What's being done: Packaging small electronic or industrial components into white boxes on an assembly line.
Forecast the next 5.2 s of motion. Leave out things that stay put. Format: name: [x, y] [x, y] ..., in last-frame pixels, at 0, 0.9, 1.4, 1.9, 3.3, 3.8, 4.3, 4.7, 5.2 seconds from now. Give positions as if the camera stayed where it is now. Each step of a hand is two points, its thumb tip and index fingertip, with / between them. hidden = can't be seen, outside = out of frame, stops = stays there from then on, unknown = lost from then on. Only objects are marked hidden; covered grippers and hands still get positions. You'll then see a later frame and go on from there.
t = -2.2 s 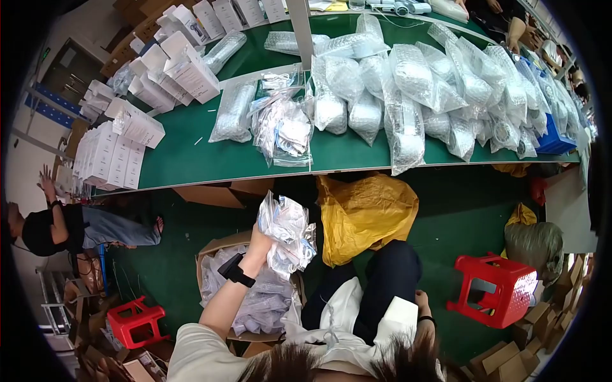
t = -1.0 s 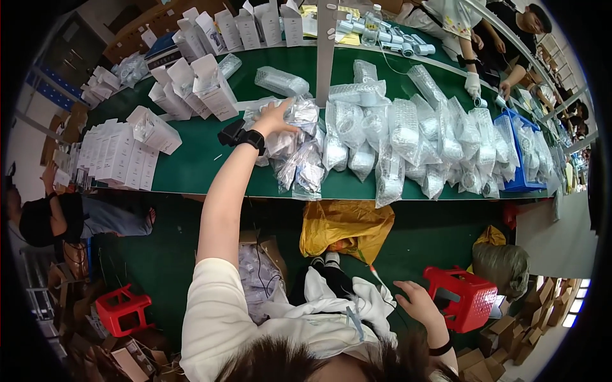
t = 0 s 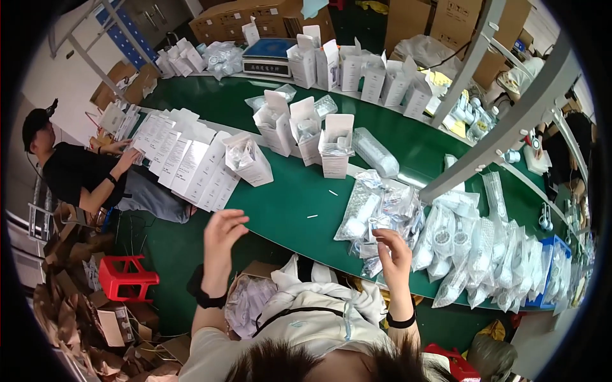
bubble-wrapped handheld fan: [268, 98] [266, 106] [294, 104] [256, 55] [385, 208] [385, 208] [385, 208] [385, 208] hidden
bubble-wrapped handheld fan: [323, 107] [323, 107] [286, 129] [248, 75] [396, 227] [396, 227] hidden hidden hidden
bubble-wrapped handheld fan: [375, 153] [352, 159] [375, 140] [464, 272] [413, 247] [413, 247] hidden hidden hidden
bubble-wrapped handheld fan: [453, 172] [453, 172] [453, 172] [453, 172] [385, 153] [389, 152] [413, 223] [390, 197] [390, 197]
bubble-wrapped handheld fan: [494, 196] [494, 196] [494, 196] [494, 196] [451, 166] [476, 212] [461, 231] stops
left hand: [243, 228]/[239, 215] [260, 117]/[263, 95] [289, 126]/[299, 100] [254, 63]/[251, 63] [395, 171]/[390, 155] [398, 165]/[395, 150] [395, 251]/[404, 233] [239, 155]/[234, 141] [229, 69]/[230, 48]
right hand: [381, 244]/[377, 233] [355, 166]/[363, 144] [374, 133]/[387, 126] [463, 263]/[470, 255] [463, 183]/[473, 170] [481, 204]/[491, 198] [442, 243]/[465, 230] [364, 180]/[381, 150] [346, 164]/[363, 135]

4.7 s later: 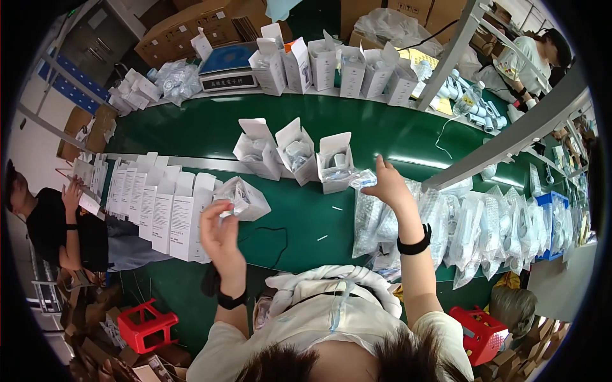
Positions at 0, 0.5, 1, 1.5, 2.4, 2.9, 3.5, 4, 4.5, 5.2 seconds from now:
open white product box: [336, 164] [338, 158] [344, 71] [320, 67] [272, 78] stops
open white product box: [257, 151] [257, 151] [254, 140] [234, 78] [198, 85] stops
open white product box: [297, 153] [297, 153] [297, 153] [297, 153] [297, 153] [297, 153] [298, 151] [313, 170] [310, 172] [273, 162]
white box of accessory bags: [242, 200] [242, 200] [242, 200] [242, 200] [242, 200] [242, 200] [247, 200] [291, 224] [292, 225] [292, 214]
left hand: [237, 221]/[226, 208] [190, 115]/[182, 86] [242, 130]/[243, 128] [216, 75]/[218, 75] [140, 75]/[141, 55] [240, 225]/[209, 210] [258, 219]/[230, 195] [299, 242]/[267, 205] [300, 242]/[283, 208] [300, 232]/[278, 209]
right hand: [367, 194]/[378, 158] [344, 180]/[354, 142] [342, 87]/[367, 73] [319, 86]/[348, 73] [330, 92]/[337, 77] [310, 227]/[313, 193] [299, 176]/[327, 145] [315, 204]/[340, 165] [360, 186]/[358, 150] [277, 178]/[283, 140]

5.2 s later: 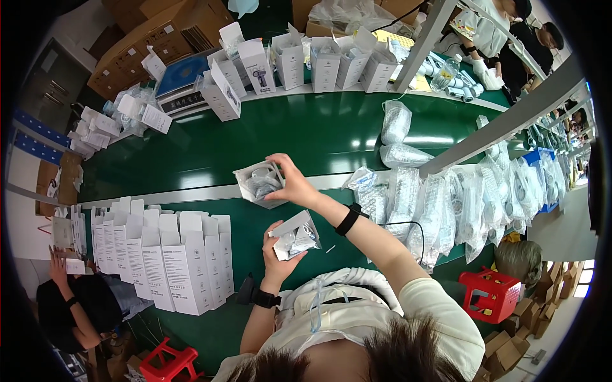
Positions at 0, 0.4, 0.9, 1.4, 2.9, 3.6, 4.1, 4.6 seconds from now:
white box of accessory bags: [295, 236] [285, 233] [269, 229] [270, 223] stops
open white product box: hidden hidden [174, 276] [174, 276] [329, 223] [306, 260] [299, 253] [297, 252]
bubble-wrapped handheld fan: [395, 121] [395, 121] [366, 119] [362, 113] [405, 252] [316, 287] [298, 275] [290, 278]
bubble-wrapped handheld fan: [405, 156] [405, 156] [405, 156] [405, 156] [405, 156] [309, 161] [337, 243] [336, 246]
small clear accessory bag: [361, 180] [361, 180] [361, 180] [361, 180] [361, 180] [361, 180] [361, 180] [332, 203]
left hand: [306, 251]/[278, 234] [297, 246]/[267, 231] [288, 244]/[252, 230] [206, 266]/[170, 247] [346, 251]/[322, 235] [323, 269]/[286, 269] [307, 268]/[304, 259] [303, 265]/[296, 263]
right hand: [268, 200]/[267, 156] [339, 170]/[333, 154] [369, 120]/[384, 109] [374, 102]/[382, 104] [375, 208]/[402, 192] [328, 171]/[319, 147] [343, 248]/[338, 226] [339, 212]/[328, 198]

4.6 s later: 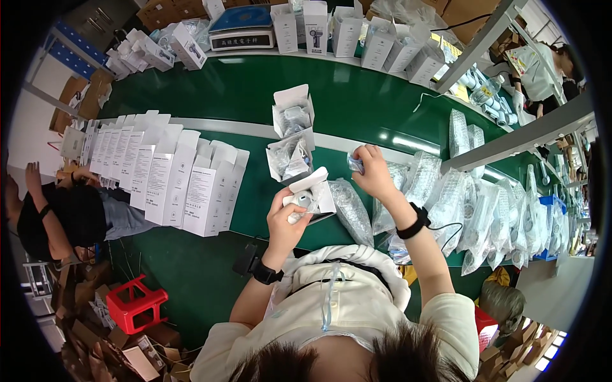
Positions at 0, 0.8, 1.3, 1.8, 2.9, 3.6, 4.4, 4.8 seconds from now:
open white product box: [311, 198] [311, 197] [314, 194] [367, 138] [335, 132] stops
open white product box: hidden hidden [159, 180] [159, 180] [356, 208] [323, 207] [310, 211] [315, 214]
bubble-wrapped handheld fan: [306, 202] [307, 202] [308, 200] [375, 137] [332, 136] stops
small clear accessory bag: [357, 163] [349, 186] [322, 200] hidden hidden hidden hidden hidden
bubble-wrapped handheld fan: [459, 133] [459, 133] [459, 133] [459, 133] [406, 124] [370, 173] [314, 215] [318, 218]
small clear accessory bag: hidden hidden hidden hidden hidden hidden [395, 237] [398, 214]
left hand: [311, 215]/[306, 210] [308, 209]/[304, 203] [306, 207]/[301, 204] [185, 179]/[147, 166] [349, 237]/[351, 204] [337, 222]/[317, 204] [315, 237]/[291, 219] [314, 230]/[304, 218]
right hand: [360, 175]/[353, 158] [343, 199]/[345, 180] [325, 220]/[327, 194] [354, 169]/[366, 138] [400, 113]/[414, 97] [381, 171]/[394, 160] [398, 242]/[398, 235] [404, 223]/[404, 214]

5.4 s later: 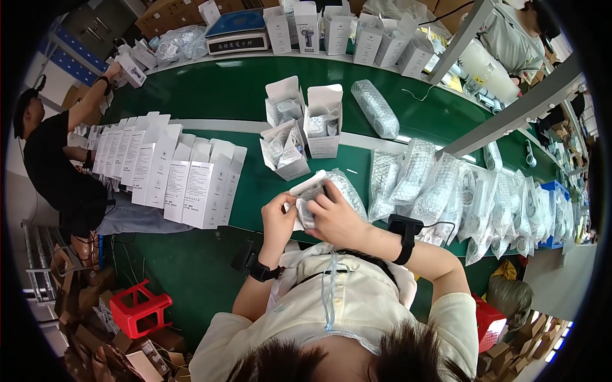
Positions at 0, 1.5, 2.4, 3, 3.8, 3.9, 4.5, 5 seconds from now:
open white product box: [309, 201] [231, 139] stops
open white product box: [197, 189] [197, 189] [201, 183] [205, 204] [322, 188] [313, 195] [320, 186] [315, 198]
bubble-wrapped handheld fan: [308, 206] [231, 140] [236, 137] stops
bubble-wrapped handheld fan: [375, 109] [334, 98] [405, 253] [374, 232] [392, 166] [359, 164] [345, 163] [319, 205]
left hand: [292, 206]/[292, 200] [230, 161]/[220, 156] [212, 199]/[189, 183] [231, 233]/[177, 217] [327, 217]/[309, 184] [331, 216]/[307, 186] [337, 209]/[310, 204] [328, 224]/[297, 207]
right hand: [316, 230]/[315, 216] [337, 108]/[349, 89] [408, 258]/[413, 233] [386, 251]/[368, 200] [390, 174]/[403, 146] [368, 172]/[394, 151] [326, 175]/[356, 153] [334, 215]/[331, 195]

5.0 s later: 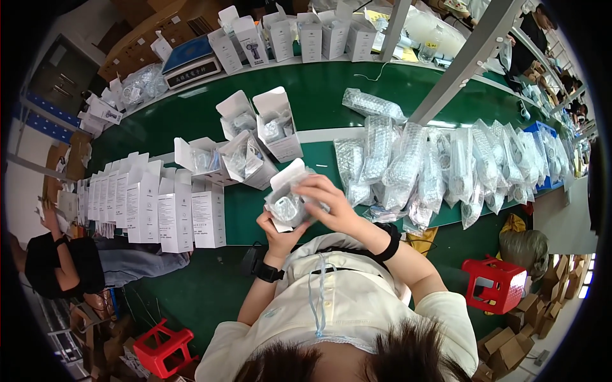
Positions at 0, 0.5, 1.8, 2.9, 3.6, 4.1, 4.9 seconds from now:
open white product box: [278, 125] [278, 125] [278, 125] [278, 125] [288, 134] [304, 132] [280, 123]
open white product box: [289, 199] [288, 204] [292, 205] [321, 51] [290, 65] stops
open white product box: [208, 215] [208, 215] [208, 215] [208, 215] [208, 215] [211, 219] [270, 195]
bubble-wrapped handheld fan: [275, 130] [275, 130] [275, 130] [275, 130] [284, 139] [299, 137] [278, 132]
bubble-wrapped handheld fan: [313, 187] [313, 187] [313, 187] [313, 187] [313, 187] [313, 187] [308, 201]
bubble-wrapped handheld fan: [289, 203] [290, 212] [292, 208] [315, 42] [281, 59] stops
left hand: [308, 220]/[273, 211] [304, 230]/[288, 213] [291, 216]/[283, 213] [291, 201]/[291, 198] [268, 201]/[266, 197] [226, 212]/[204, 194] [292, 238]/[245, 216]
right hand: [305, 210]/[296, 191] [313, 215]/[300, 200] [307, 231]/[301, 217] [316, 69]/[346, 45] [312, 133]/[307, 115] [321, 131]/[323, 108] [303, 198]/[298, 167]

